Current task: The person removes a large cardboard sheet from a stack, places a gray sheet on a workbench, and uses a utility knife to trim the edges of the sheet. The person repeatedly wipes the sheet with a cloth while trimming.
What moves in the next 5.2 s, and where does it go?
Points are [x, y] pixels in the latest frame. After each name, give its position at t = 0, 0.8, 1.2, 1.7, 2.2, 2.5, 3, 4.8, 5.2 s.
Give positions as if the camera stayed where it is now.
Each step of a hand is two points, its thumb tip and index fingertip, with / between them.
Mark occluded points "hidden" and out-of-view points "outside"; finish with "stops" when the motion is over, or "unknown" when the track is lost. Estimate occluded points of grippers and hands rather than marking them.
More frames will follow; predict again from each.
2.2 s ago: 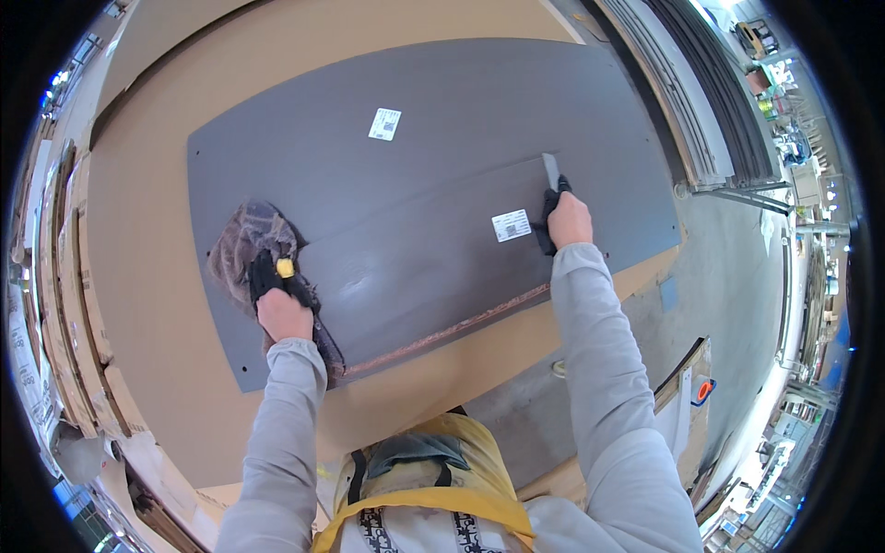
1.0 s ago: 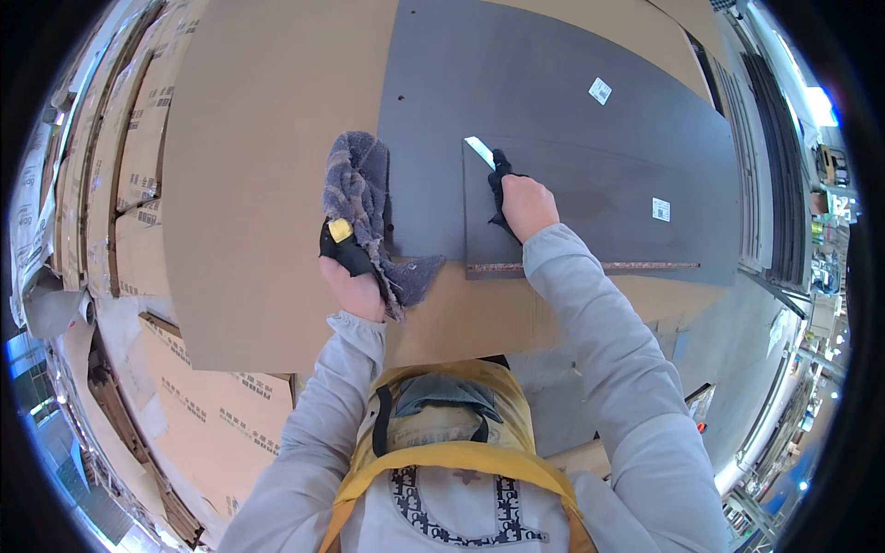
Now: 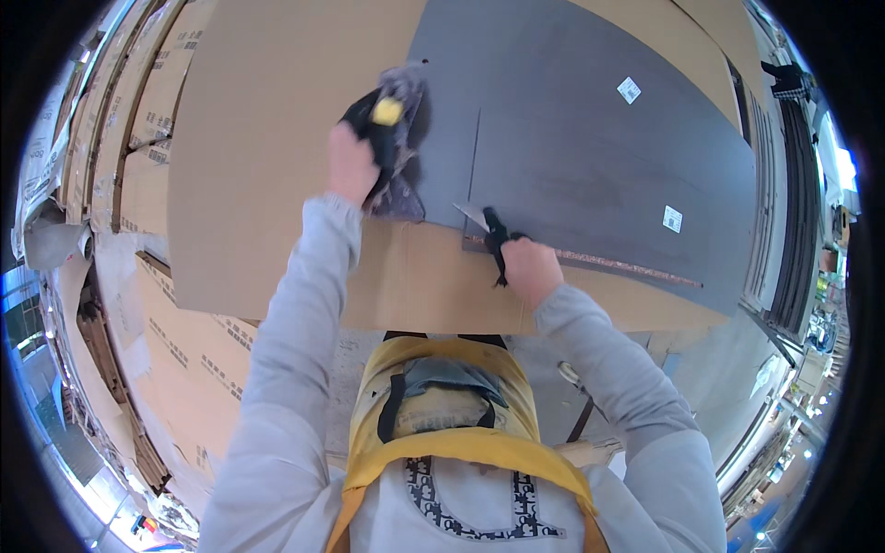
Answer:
gray-purple cloth: [401, 138] [447, 95] [442, 98] [429, 161] [479, 194] [579, 145] [656, 296] [556, 178] [556, 178]
long metal scraper blade: [474, 217] [478, 236] [464, 244] [521, 289] [607, 320] [615, 362] [652, 374] [631, 393] [510, 401]
left hand: [380, 133]/[383, 104] [461, 118]/[454, 115] [457, 117]/[449, 114] [436, 215]/[429, 212] [473, 214]/[470, 181] [594, 191]/[594, 181] [649, 289]/[648, 285] [554, 256]/[568, 283] [421, 349]/[428, 345]
right hand: [514, 248]/[515, 250] [498, 286]/[500, 286] [487, 291]/[488, 292] [520, 322]/[525, 300] [588, 338]/[590, 325] [601, 374]/[601, 367] [639, 377]/[642, 373] [650, 383]/[614, 414] [519, 418]/[520, 418]

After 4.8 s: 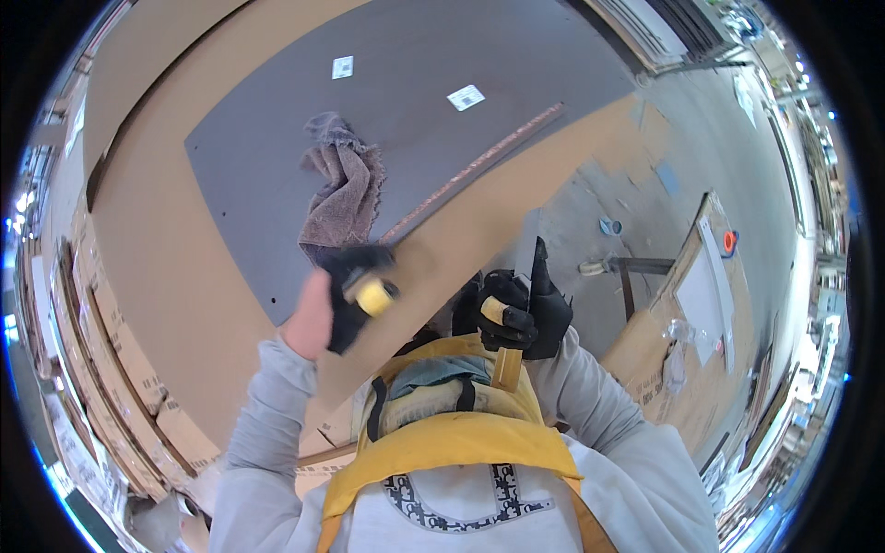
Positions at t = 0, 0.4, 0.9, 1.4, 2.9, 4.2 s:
long metal scraper blade: [527, 270] [497, 354] [462, 312] [449, 308] [521, 188] [470, 288]
yellow utility knife: hidden hidden hidden hidden [513, 226] [455, 262]
left hand: [333, 260]/[379, 256] [409, 375]/[413, 367] [422, 360]/[420, 355] [437, 360]/[444, 327] [458, 204]/[454, 185] [459, 202]/[464, 165]
right hand: [541, 241]/[529, 302] [516, 360]/[522, 358] [489, 326]/[492, 317] [477, 334]/[462, 332] [516, 206]/[511, 193] [451, 272]/[449, 274]

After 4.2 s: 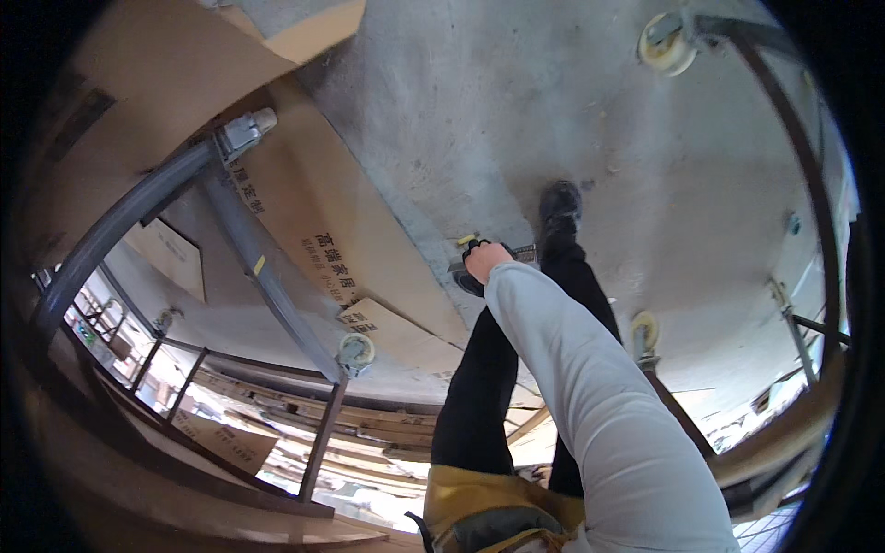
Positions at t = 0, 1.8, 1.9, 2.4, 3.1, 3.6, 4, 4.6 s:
small gray grooved panel: hidden hidden hidden hidden [182, 549] outside [214, 521] [170, 525]
long metal scraper blade: [520, 253] hidden hidden [524, 252] hidden hidden hidden outside
yellow utility knife: [467, 242] hidden hidden hidden hidden outside outside outside
right hand: [475, 267]/[477, 265] [485, 267]/[485, 265] [491, 259]/[491, 257] [481, 256]/[480, 253] unknown

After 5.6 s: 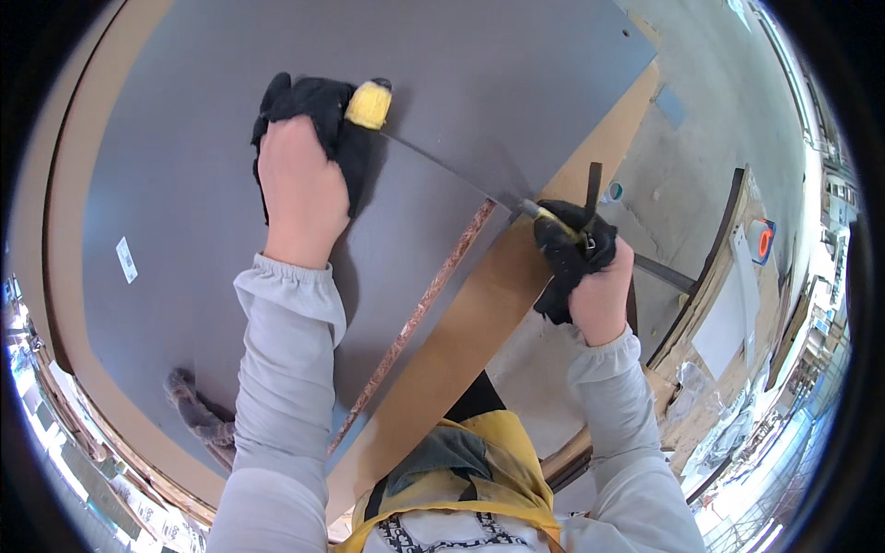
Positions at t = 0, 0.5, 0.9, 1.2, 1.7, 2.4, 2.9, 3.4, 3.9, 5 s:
gray-purple cloth: [205, 418] [205, 418] [205, 418] [205, 418] [205, 418] [204, 439] [185, 389] [180, 382] [172, 377] [181, 377]
small gray grooved panel: [339, 256] [331, 281] [305, 302] [311, 325] [311, 307] [265, 351] [277, 325] [265, 336] [265, 333] [272, 328]
long metal scraper blade: [592, 205] [574, 182] [561, 220] [531, 255] [490, 301] [445, 348] [511, 343] [439, 269] [465, 257] [413, 361]
yellow utility knife: [546, 218] [529, 201] [501, 254] [477, 287] [446, 328] [413, 370] [474, 348] [430, 274] [448, 254] [389, 355]
left hand: [358, 118]/[349, 102] [310, 116]/[338, 100] [361, 157]/[377, 113] [409, 369]/[399, 336] [371, 349]/[369, 333] [274, 429]/[242, 408] [233, 398]/[217, 381] [228, 391]/[203, 369] [224, 395]/[201, 371] [230, 393]/[209, 372]
right hand: [528, 250]/[535, 227] [527, 243]/[520, 226] [515, 279]/[499, 249] [255, 412]/[220, 370] [317, 446]/[296, 424] [420, 377]/[408, 360] [474, 361]/[465, 343] [444, 306]/[441, 285] [457, 308]/[447, 288] [398, 369]/[394, 359]

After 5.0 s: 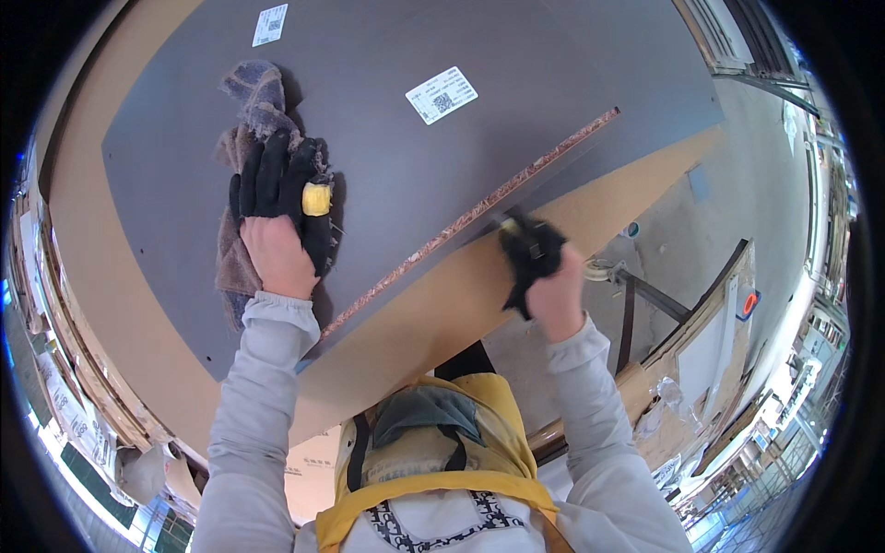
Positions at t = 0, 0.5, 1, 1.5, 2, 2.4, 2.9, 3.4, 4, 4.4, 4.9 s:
gray-purple cloth: [254, 159] [258, 151] [303, 202] stops
small gray grooved panel: [408, 152] [410, 148] [390, 160] [436, 153] [398, 144] [377, 179] [348, 211] [365, 206] [366, 194] [366, 198] [364, 203]
long metal scraper blade: [530, 235] [602, 167] [674, 213] [660, 246] [635, 261] [504, 292] [388, 363] [392, 339] [388, 362] [363, 383] [364, 372]
yellow utility knife: [507, 224] [582, 170] [648, 203] [635, 239] [603, 255] [465, 293] [364, 360] [372, 340] [363, 350] [343, 375] [345, 368]
left hand: [309, 202]/[300, 166] [310, 194]/[303, 148] [553, 165]/[549, 159] [432, 275]/[463, 218] [501, 223]/[527, 176] [317, 395]/[314, 357] [296, 410]/[285, 381] [230, 258]/[216, 236] [228, 258]/[216, 240] [230, 263]/[216, 242] [230, 260]/[207, 233]
right hand: [511, 241]/[511, 230] [574, 192]/[577, 181] [646, 220]/[642, 205] [635, 256]/[628, 240] [598, 280]/[594, 260] [470, 314]/[465, 294] [373, 373]/[366, 358] [373, 359]/[367, 344] [369, 361]/[370, 352] [353, 384]/[348, 375] [351, 381]/[347, 372]

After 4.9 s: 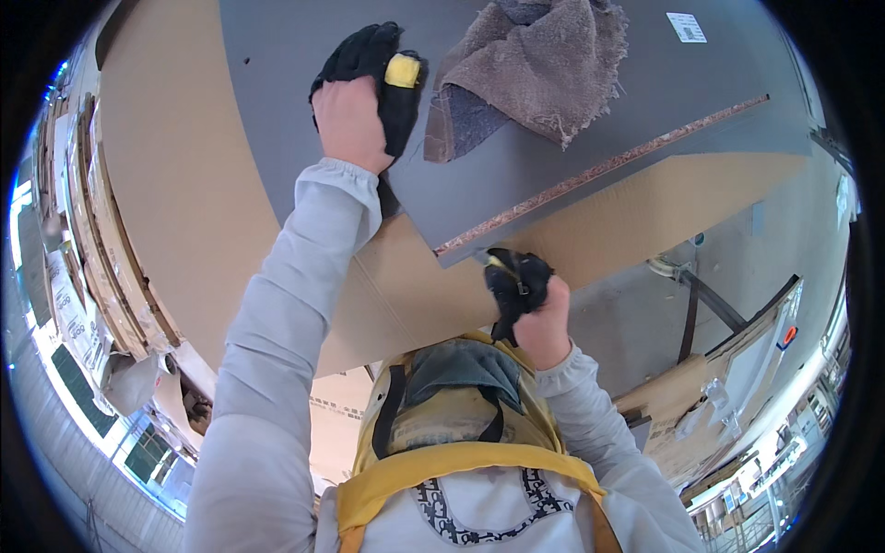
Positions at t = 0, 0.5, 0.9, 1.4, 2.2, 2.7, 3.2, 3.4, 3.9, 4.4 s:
small gray grooved panel: [574, 88] [574, 85] [577, 74] [581, 77] [586, 66] [593, 58] [626, 56] [642, 71] [700, 68] [671, 63]
long metal scraper blade: [517, 271] [531, 271] [512, 271] [523, 269] [502, 271] [612, 235] [794, 246] hidden [611, 186] [633, 222]
yellow utility knife: [492, 261] [505, 255] [489, 261] [502, 260] [487, 257] [583, 234] [836, 238] hidden [790, 235] [519, 241]
left hand: [399, 84]/[385, 43] [394, 90]/[382, 57] [397, 78]/[386, 46] [389, 84]/[384, 51] [387, 78]/[382, 47] [381, 76]/[376, 46] [358, 67]/[376, 43] [446, 78]/[461, 48] [594, 263]/[598, 175] [455, 177]/[468, 136]
right hand: [495, 280]/[494, 268] [504, 274]/[503, 259] [494, 278]/[502, 270] [500, 276]/[502, 262] [498, 275]/[499, 256] [577, 257]/[579, 238] [780, 257]/[776, 229] unknown

